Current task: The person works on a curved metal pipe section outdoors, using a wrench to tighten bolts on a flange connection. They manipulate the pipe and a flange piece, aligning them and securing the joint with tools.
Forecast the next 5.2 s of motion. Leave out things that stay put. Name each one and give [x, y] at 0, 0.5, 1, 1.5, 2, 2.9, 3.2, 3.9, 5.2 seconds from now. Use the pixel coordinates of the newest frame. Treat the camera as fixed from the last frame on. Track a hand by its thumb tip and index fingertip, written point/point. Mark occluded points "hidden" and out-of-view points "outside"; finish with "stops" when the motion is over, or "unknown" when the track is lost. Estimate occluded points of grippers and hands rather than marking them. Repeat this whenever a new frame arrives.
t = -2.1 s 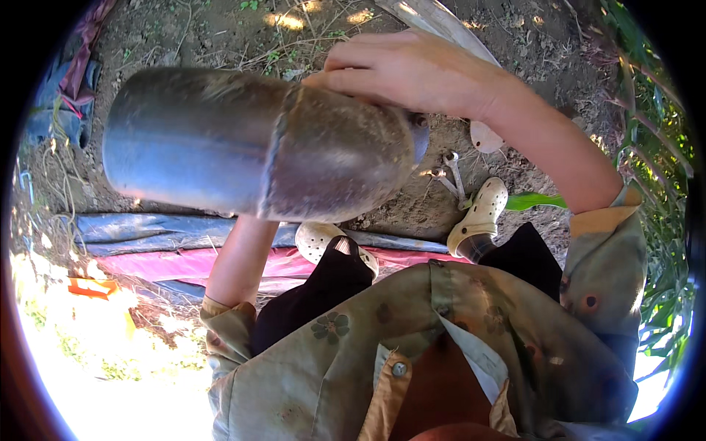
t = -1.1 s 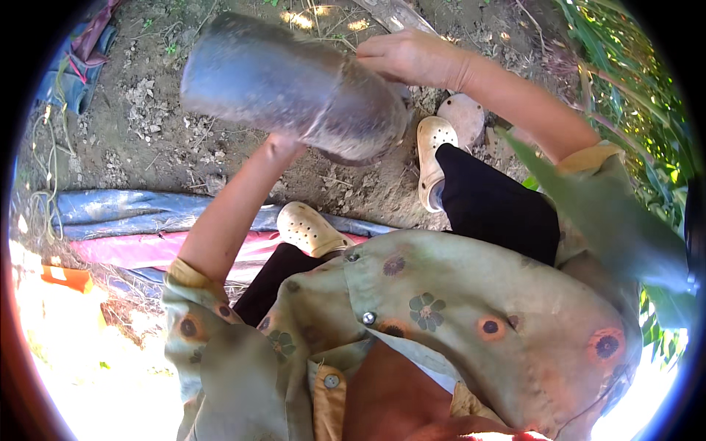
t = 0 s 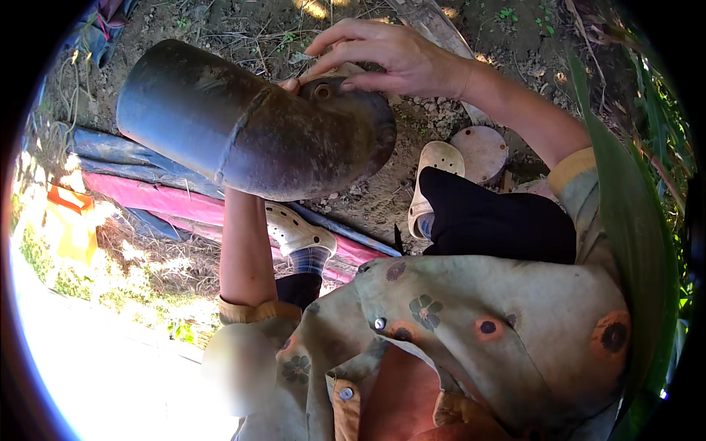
left hand: [291, 86]/[297, 90] [290, 84]/[298, 88] [293, 86]/[299, 91] [290, 85]/[299, 90] [287, 81]/[301, 87] [288, 77]/[311, 81] [282, 76]/[305, 80] [282, 79]/[308, 83] [288, 72]/[316, 75]
right hand: [349, 91]/[319, 75] [359, 82]/[333, 75] [354, 89]/[324, 79] [339, 87]/[319, 79] stops

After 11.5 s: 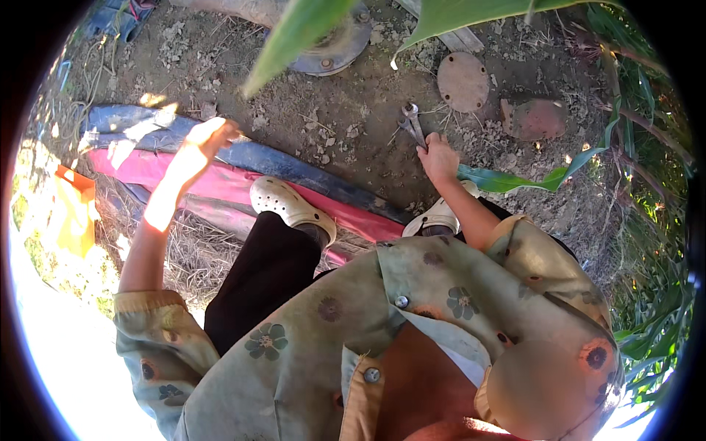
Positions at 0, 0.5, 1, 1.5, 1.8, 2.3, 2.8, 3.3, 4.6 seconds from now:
large silver open-ended wrench: [419, 132] [420, 138] [409, 140] [336, 131] [316, 115] [322, 85] [317, 90] [298, 97] [247, 103]
smaller dark open-ended wrench: [410, 131] [410, 138] [401, 139] [320, 145] [273, 130] [194, 118] [209, 85] [236, 77] [242, 82]
left hand: [222, 136]/[234, 127] [337, 136]/[345, 135] [336, 141]/[344, 141] [324, 133]/[338, 133] [269, 107]/[290, 94] [239, 77]/[246, 67] [231, 65]/[250, 53] [263, 43]/[279, 54] [275, 35]/[289, 40]
right hand: [417, 150]/[429, 143] [415, 151]/[426, 145] [398, 149]/[414, 145] [324, 149]/[332, 136] [311, 124]/[309, 123] [327, 90]/[324, 100] [321, 92]/[312, 102] [297, 97]/[289, 103] [249, 101]/[241, 105]

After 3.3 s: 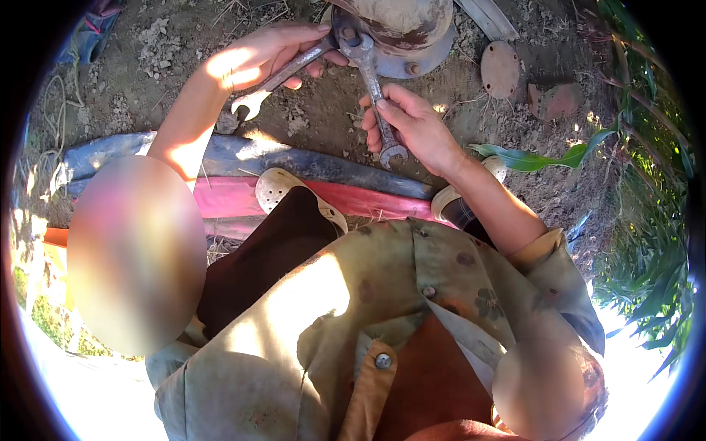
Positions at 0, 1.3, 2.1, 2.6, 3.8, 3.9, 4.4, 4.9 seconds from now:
large silver open-ended wrench: [376, 99] [310, 107] [366, 99] [375, 93] [382, 96] [382, 97] [326, 92] [332, 97]
smaller dark open-ended wrench: [287, 73] [290, 78] [284, 57] [282, 48] [286, 50] stops
left hand: [327, 31]/[341, 44] [343, 21]/[346, 26] [331, 25]/[340, 36] [332, 25]/[341, 42] [349, 19]/[346, 42] [350, 19]/[349, 41] [349, 18]/[349, 34] [342, 13]/[345, 39]
right hand: [378, 101]/[362, 105] [315, 106]/[299, 109] [367, 103]/[364, 111] [376, 97]/[369, 105] [378, 100]/[371, 101] [379, 99]/[371, 102] [325, 90]/[310, 97] [332, 88]/[315, 104]

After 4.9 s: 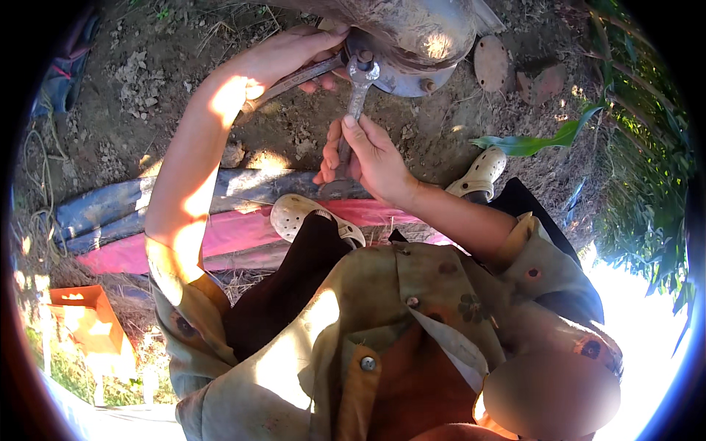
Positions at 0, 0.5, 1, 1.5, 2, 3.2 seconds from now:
large silver open-ended wrench: [350, 123] [307, 109] [319, 118] [356, 126] [390, 115] [328, 155]
smaller dark open-ended wrench: [296, 79] [292, 97] [291, 101] [294, 100] [295, 102] [305, 114]
left hand: [350, 33]/[350, 58] [337, 58]/[350, 62] [327, 65]/[338, 56] [332, 64]/[342, 60] [334, 61]/[345, 58] [326, 59]/[341, 59]
right hand: [348, 114]/[332, 132] [322, 93]/[295, 105] [319, 105]/[297, 122] [354, 129]/[328, 134] [380, 113]/[367, 128] [324, 161]/[307, 178]

